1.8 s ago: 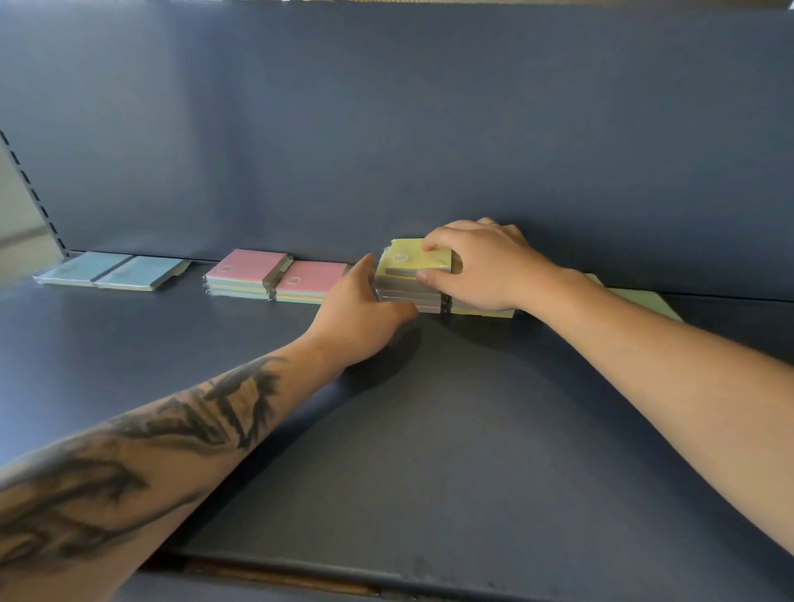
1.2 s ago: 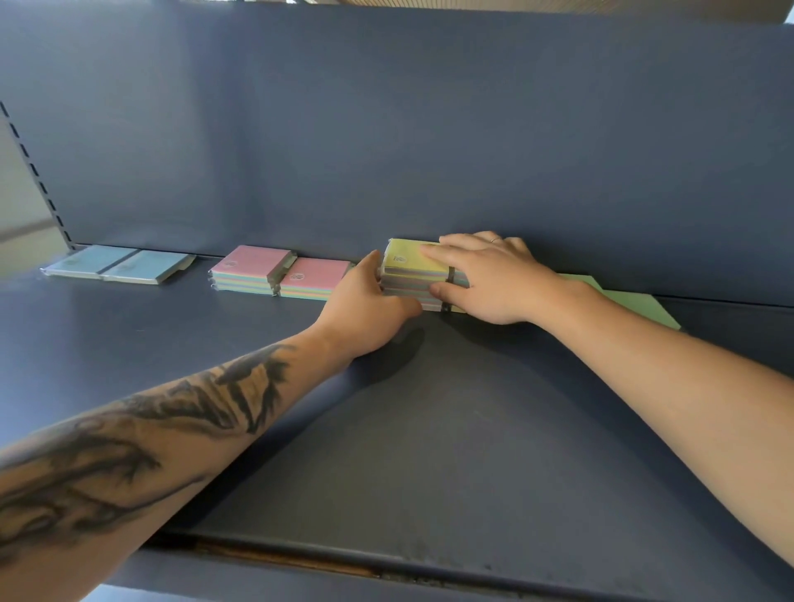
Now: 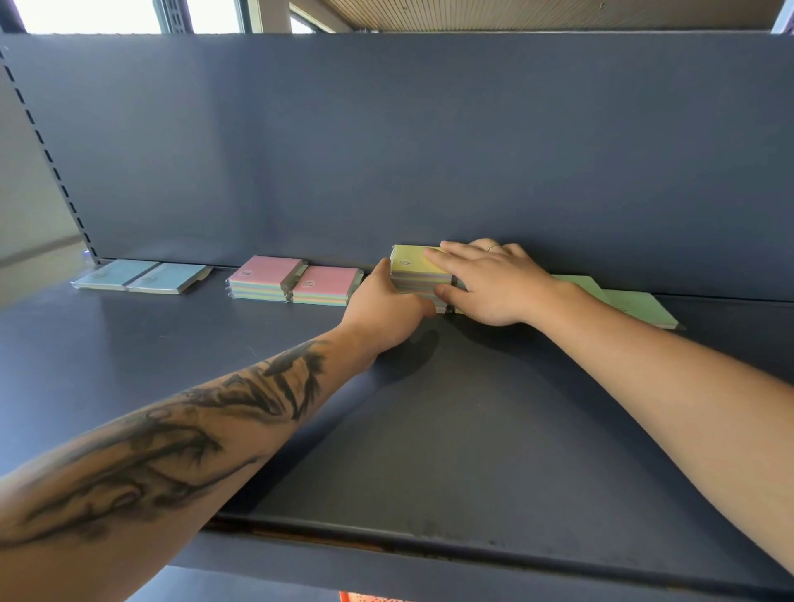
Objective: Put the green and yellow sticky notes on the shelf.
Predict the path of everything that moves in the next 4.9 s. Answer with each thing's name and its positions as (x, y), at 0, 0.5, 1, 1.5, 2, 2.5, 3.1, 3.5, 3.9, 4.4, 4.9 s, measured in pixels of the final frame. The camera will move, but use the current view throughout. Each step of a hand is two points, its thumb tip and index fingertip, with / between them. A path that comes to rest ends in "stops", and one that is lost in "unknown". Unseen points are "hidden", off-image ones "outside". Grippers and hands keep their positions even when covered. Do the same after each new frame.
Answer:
green sticky note pack: hidden hidden hidden outside outside outside outside hidden hidden outside (352, 407)
yellow sticky note pack: hidden hidden hidden outside outside outside outside hidden hidden outside (449, 376)
left hand: (432, 311)/(424, 279) (421, 301)/(403, 263) (592, 434)/(533, 364) unknown
right hand: (435, 284)/(427, 243) (448, 298)/(453, 231) (609, 408)/(602, 354) unknown

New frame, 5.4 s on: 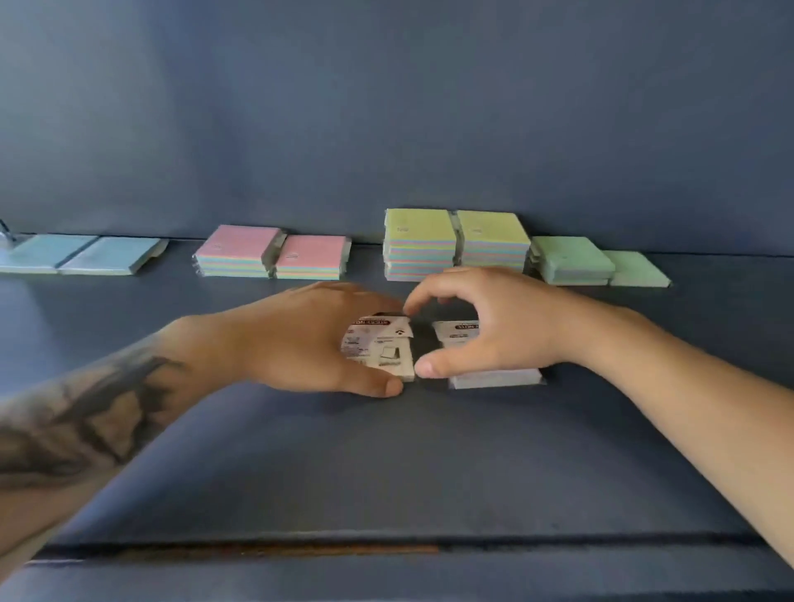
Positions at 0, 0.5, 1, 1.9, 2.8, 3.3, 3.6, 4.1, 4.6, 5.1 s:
green sticky note pack: (377, 349) (356, 347) (366, 300) (389, 264) (734, 299) (639, 266) (632, 262) (626, 261) (664, 266) (659, 263)
left hand: (403, 387)/(416, 316) (336, 379)/(357, 326) (364, 294)/(371, 300) (363, 295)/(370, 280) (775, 356)/(684, 314) (720, 360)/(639, 314) (715, 358)/(640, 312) (708, 361)/(637, 316) (682, 370)/(601, 308) (528, 400)/(505, 330)
right hand: (418, 366)/(404, 314) (390, 378)/(386, 337) (388, 307)/(389, 294) (410, 289)/(423, 266) (740, 335)/(730, 286) (636, 287)/(632, 262) (629, 281)/(621, 255) (624, 281)/(619, 252) (664, 291)/(655, 258) (541, 381)/(513, 336)

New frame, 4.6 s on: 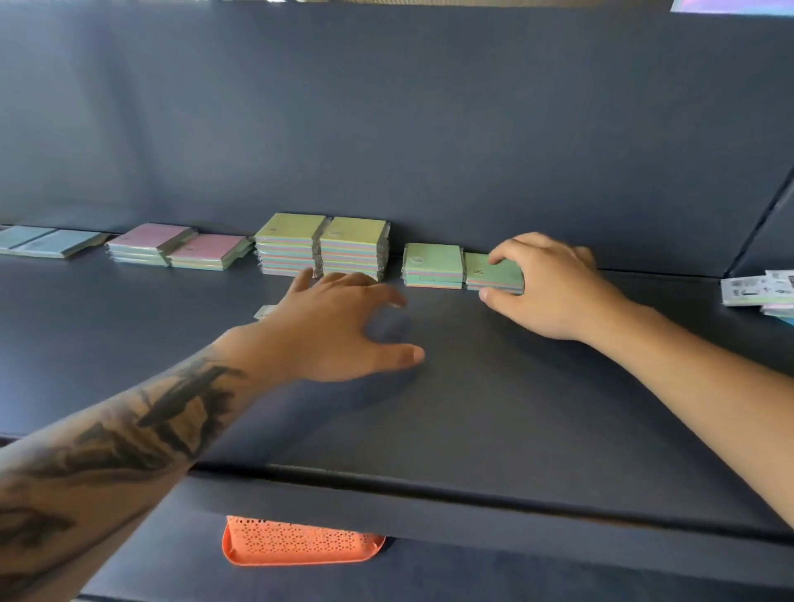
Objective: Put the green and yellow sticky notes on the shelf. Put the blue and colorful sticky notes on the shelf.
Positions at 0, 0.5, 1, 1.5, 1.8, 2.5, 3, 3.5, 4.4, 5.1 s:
yellow sticky note pack: (266, 313) (295, 334) (300, 313) (314, 301) (320, 304) (325, 315) (348, 221) stops
left hand: (428, 352)/(410, 302) (280, 365)/(307, 313) (273, 292)/(288, 315) (273, 307)/(266, 275) (284, 293)/(276, 268) (299, 283)/(309, 297) (294, 309)/(290, 304) (295, 315)/(292, 301) (341, 350)/(336, 324) unknown
right hand: (482, 292)/(488, 263) (309, 353)/(317, 319) (331, 303)/(330, 317) (347, 282)/(345, 284) (337, 314)/(343, 286) (321, 360)/(323, 291) (336, 246)/(343, 213) (340, 235)/(349, 220) (401, 301)/(415, 255) unknown

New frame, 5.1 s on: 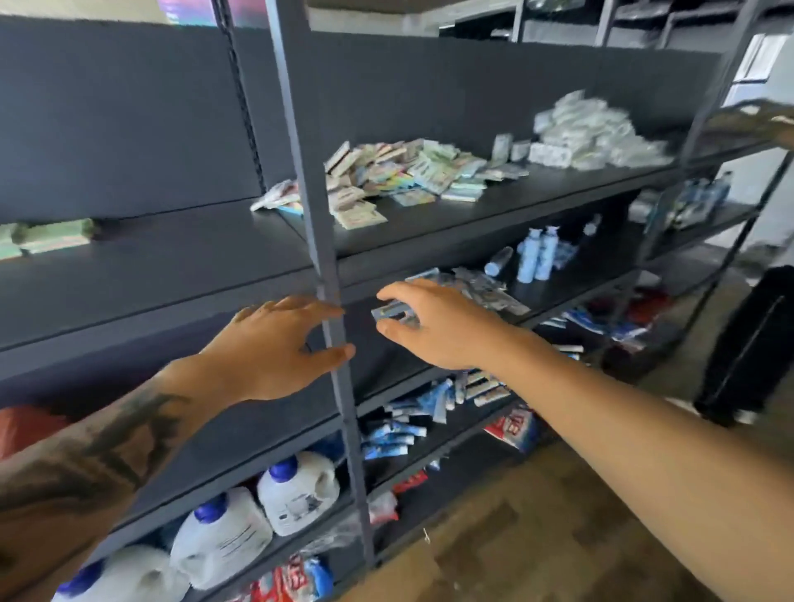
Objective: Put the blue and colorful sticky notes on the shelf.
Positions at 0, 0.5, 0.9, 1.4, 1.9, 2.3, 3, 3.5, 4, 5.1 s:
rainbow-striped sticky note pack: (413, 196) (413, 196) (426, 190) (438, 201) (445, 215) (409, 264) outside outside outside outside
blue sticky note pack: (460, 195) (460, 195) (457, 188) (462, 196) (470, 203) (430, 237) outside outside outside outside
left hand: (355, 345)/(347, 304) (445, 240)/(432, 225) (441, 202)/(418, 194) (451, 211)/(431, 212) (461, 223)/(438, 212) (427, 276)/(400, 256) outside outside outside outside
right hand: (381, 319)/(380, 289) (466, 247)/(460, 232) (453, 202)/(461, 192) (457, 209)/(460, 206) (464, 213)/(464, 203) (430, 258)/(418, 234) outside outside outside outside

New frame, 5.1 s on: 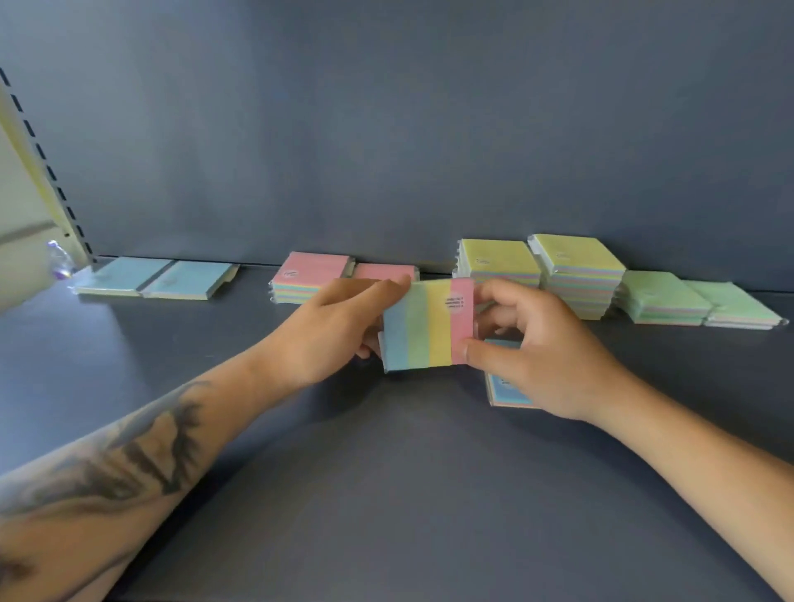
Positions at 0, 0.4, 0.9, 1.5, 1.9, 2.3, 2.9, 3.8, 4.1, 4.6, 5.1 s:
rainbow-striped sticky note pack: (428, 324) (485, 303) (587, 333) outside outside outside outside outside stops
blue sticky note pack: (512, 380) (512, 380) (512, 380) (512, 380) (512, 380) (512, 380) (512, 380) (536, 377) (537, 375) (538, 352) (527, 393)
left hand: (406, 286)/(411, 336) (459, 334)/(476, 336) (563, 321)/(546, 318) outside outside outside outside (538, 423)/(505, 326) (530, 415)/(509, 345) (519, 401)/(505, 302) (505, 435)/(474, 287)
right hand: (456, 350)/(447, 319) (491, 278)/(514, 256) (609, 310)/(582, 276) outside outside outside outside (573, 425)/(552, 356) (555, 420)/(543, 348) (549, 404)/(551, 320) (532, 451)/(512, 371)

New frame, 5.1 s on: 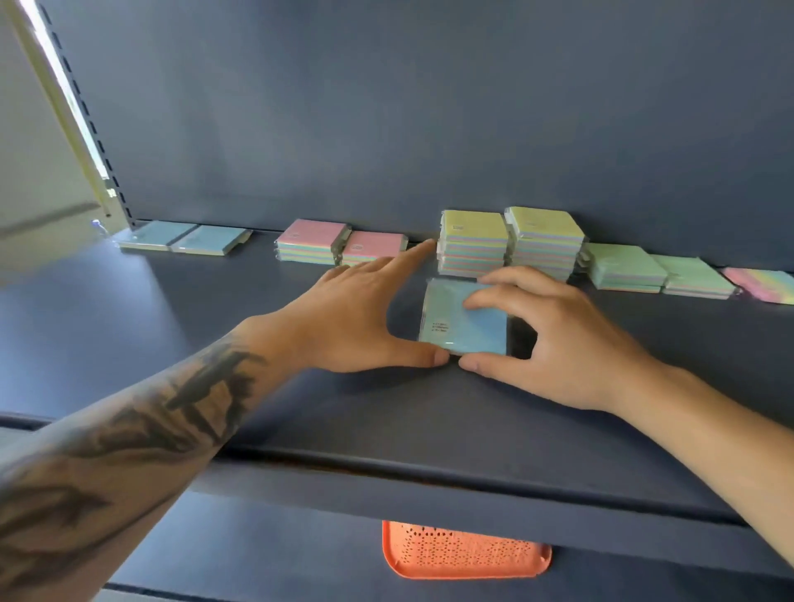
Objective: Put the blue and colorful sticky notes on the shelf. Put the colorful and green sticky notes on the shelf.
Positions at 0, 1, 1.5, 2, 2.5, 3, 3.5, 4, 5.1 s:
blue sticky note pack: (464, 317) (163, 225) (170, 229) (160, 227) (115, 232) hidden hidden hidden hidden
left hand: (449, 354)/(436, 239) (125, 295)/(144, 274) (131, 293)/(142, 273) (130, 294)/(141, 273) (221, 361)/(242, 330) outside unknown
right hand: (468, 365)/(463, 308) (184, 247)/(203, 226) (197, 244)/(209, 228) (193, 246)/(209, 225) (285, 337)/(307, 306) outside outside outside outside

